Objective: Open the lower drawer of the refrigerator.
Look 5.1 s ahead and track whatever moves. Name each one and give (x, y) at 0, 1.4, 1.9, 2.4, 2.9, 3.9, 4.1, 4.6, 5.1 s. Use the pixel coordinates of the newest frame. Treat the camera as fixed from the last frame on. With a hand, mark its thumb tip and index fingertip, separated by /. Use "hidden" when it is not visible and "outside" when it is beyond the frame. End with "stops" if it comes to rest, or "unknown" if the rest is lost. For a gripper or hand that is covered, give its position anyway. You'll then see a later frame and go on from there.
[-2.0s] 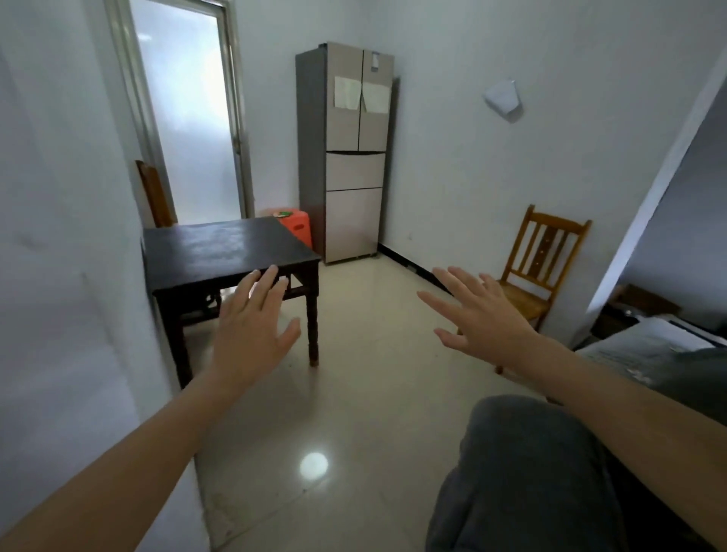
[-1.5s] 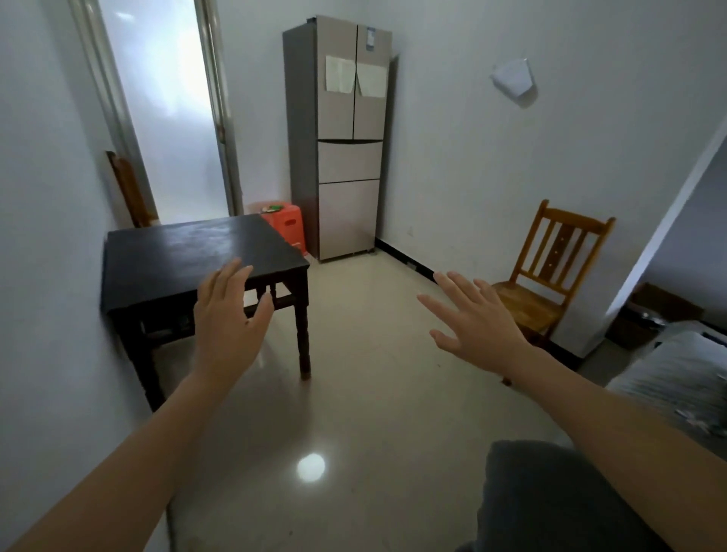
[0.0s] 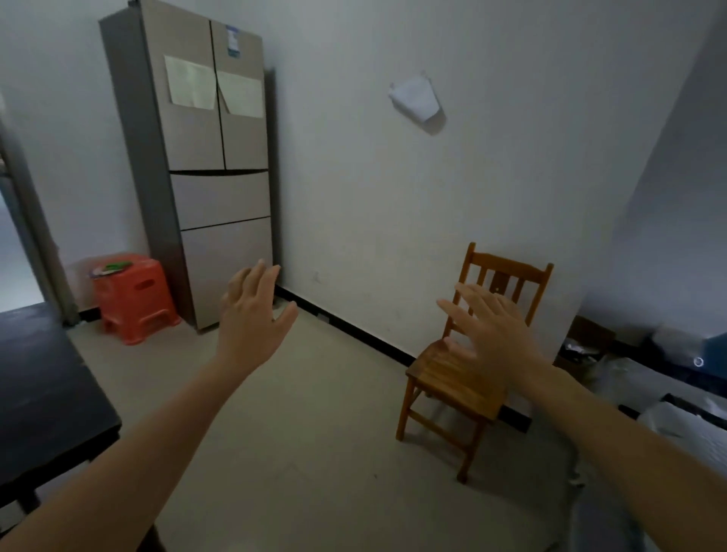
left hand: (290, 304)/(273, 269) (308, 217)/(295, 206) (297, 213)/(283, 206) (255, 206)/(243, 198) (231, 204)/(220, 200) (178, 197)/(169, 196) (164, 193)/(155, 193) (165, 197)/(160, 198) (164, 191)/(159, 195)
right hand: (445, 335)/(444, 302) (366, 228)/(364, 217) (348, 218)/(346, 211) (310, 203)/(306, 195) (277, 204)/(273, 200) (213, 197)/(207, 190) (201, 191)/(196, 184) (189, 186)/(187, 178) (189, 185)/(187, 180)

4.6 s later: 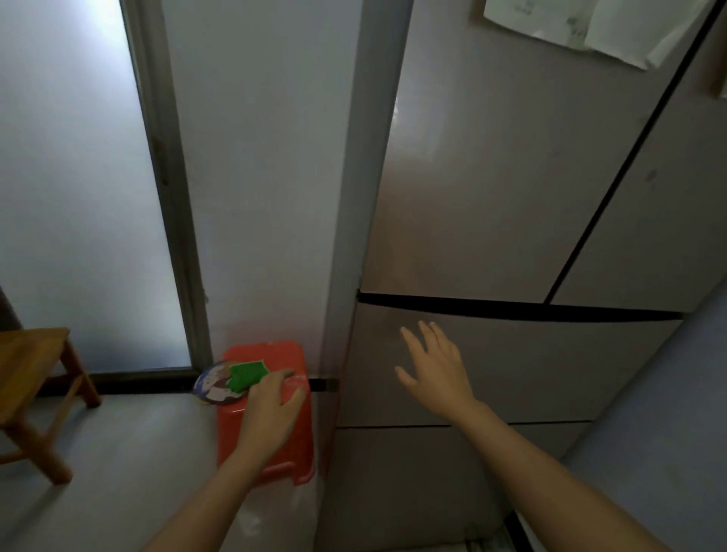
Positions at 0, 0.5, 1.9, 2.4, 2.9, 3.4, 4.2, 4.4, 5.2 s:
refrigerator middle compartment door: (500, 368) (500, 368) outside outside outside outside (633, 431) stops
left hand: (299, 390)/(291, 374) (303, 368)/(292, 362) outside outside outside outside outside/(694, 482) outside/(606, 505) (457, 405)/(462, 407)
right hand: (397, 359)/(405, 318) (398, 345)/(405, 309) outside outside outside outside outside outside (571, 399)/(569, 385)

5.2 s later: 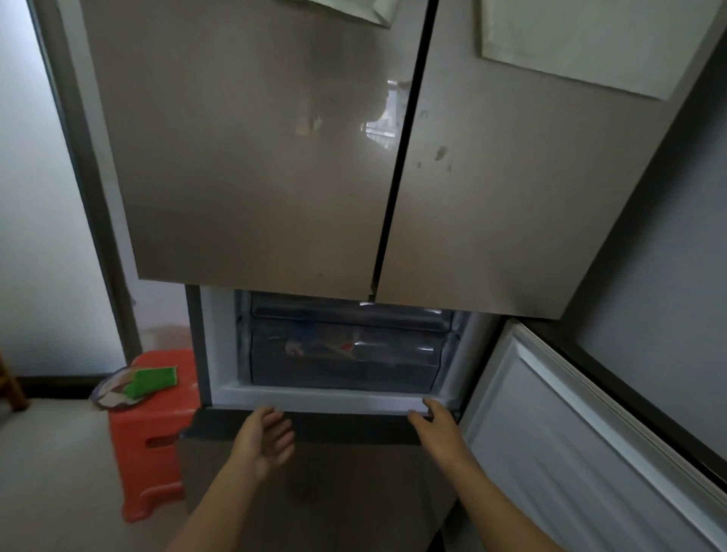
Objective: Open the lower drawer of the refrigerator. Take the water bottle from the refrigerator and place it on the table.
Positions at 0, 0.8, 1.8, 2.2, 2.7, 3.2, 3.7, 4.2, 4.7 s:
clear plastic refrigerator drawer: (345, 357) (349, 350) (351, 355) (351, 371) (348, 416) (349, 465) (351, 467) (358, 461) (358, 461)
left hand: (277, 411)/(291, 414) (286, 333)/(296, 330) (293, 339)/(299, 335) (285, 361)/(289, 362) (266, 433)/(278, 421) (255, 490)/(268, 480) (255, 493)/(266, 480) (256, 485)/(273, 485) (246, 421)/(248, 407)
right hand: (408, 410)/(421, 396) (401, 336)/(397, 338) (403, 352)/(402, 346) (408, 377)/(414, 368) (421, 452)/(424, 427) (433, 510)/(437, 483) (438, 505)/(438, 485) (439, 494)/(425, 496) (391, 419)/(387, 423)

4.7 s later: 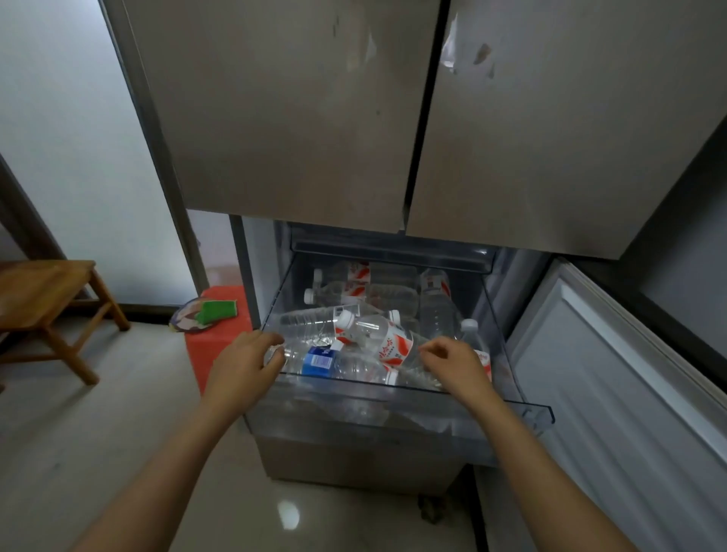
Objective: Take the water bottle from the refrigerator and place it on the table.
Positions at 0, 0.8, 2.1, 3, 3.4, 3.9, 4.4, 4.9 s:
blue-label water bottle: (329, 364) (326, 365) (332, 317) (284, 315) (276, 312) (145, 286) outside outside
red-label water bottle: (395, 346) (391, 343) (400, 314) (392, 319) (398, 312) (325, 259) (131, 305) (168, 421)
left hand: (282, 342)/(284, 330) (292, 363)/(290, 363) (338, 348)/(330, 306) (313, 338)/(281, 308) (308, 335)/(274, 302) (174, 283)/(146, 260) (10, 416)/outside outside
right hand: (418, 352)/(413, 354) (381, 366)/(391, 311) (387, 333)/(418, 292) (381, 339)/(405, 293) (380, 337)/(408, 288) (302, 288)/(330, 226) (104, 335)/(116, 259) (143, 453)/(115, 388)

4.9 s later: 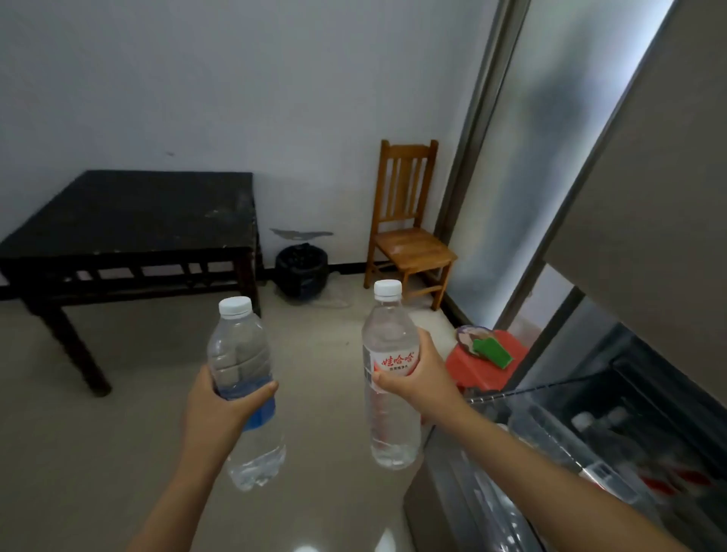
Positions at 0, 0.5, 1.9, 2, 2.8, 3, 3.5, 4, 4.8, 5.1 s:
blue-label water bottle: (247, 393) outside outside outside hidden hidden outside outside outside outside
red-label water bottle: (392, 373) (244, 442) outside outside outside outside outside outside outside outside
left hand: (274, 386)/(247, 355) outside outside outside outside unknown
right hand: (368, 374)/(392, 327) (217, 462)/(233, 401) outside outside outside outside outside outside outside outside

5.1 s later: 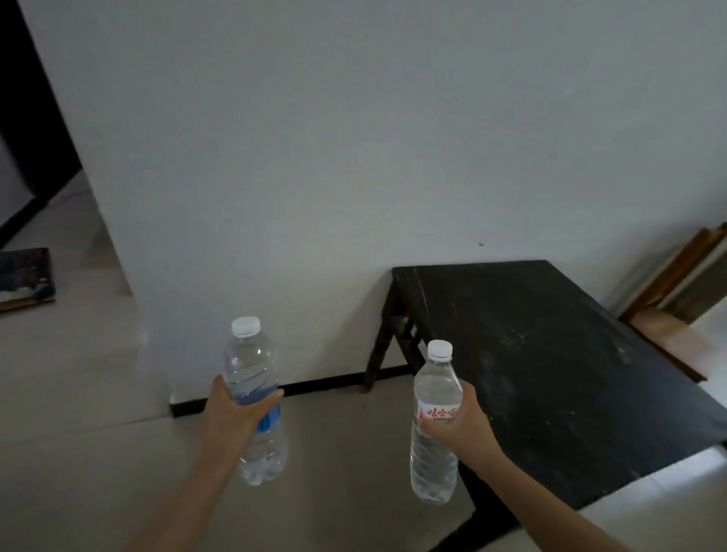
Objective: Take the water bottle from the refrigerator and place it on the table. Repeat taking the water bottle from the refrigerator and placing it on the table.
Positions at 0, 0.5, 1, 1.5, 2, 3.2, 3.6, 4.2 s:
blue-label water bottle: (254, 401) (369, 289) (414, 246) (437, 232) (447, 231) (444, 239) stops
red-label water bottle: (436, 421) (477, 315) (491, 285) (495, 256) (494, 260) (465, 242) stops
left hand: (288, 392)/(257, 373) (380, 297)/(360, 280) (423, 254)/(405, 239) (448, 244)/(430, 234) (457, 245)/(438, 237) (445, 257)/(425, 245) (430, 253)/(421, 246) (443, 247)/(441, 237)
right hand: (418, 421)/(445, 383) (462, 309)/(479, 296) (480, 280)/(501, 266) (484, 252)/(505, 241) (485, 256)/(503, 248) (467, 247)/(485, 237) (484, 264)/(488, 260) (508, 287)/(523, 280)

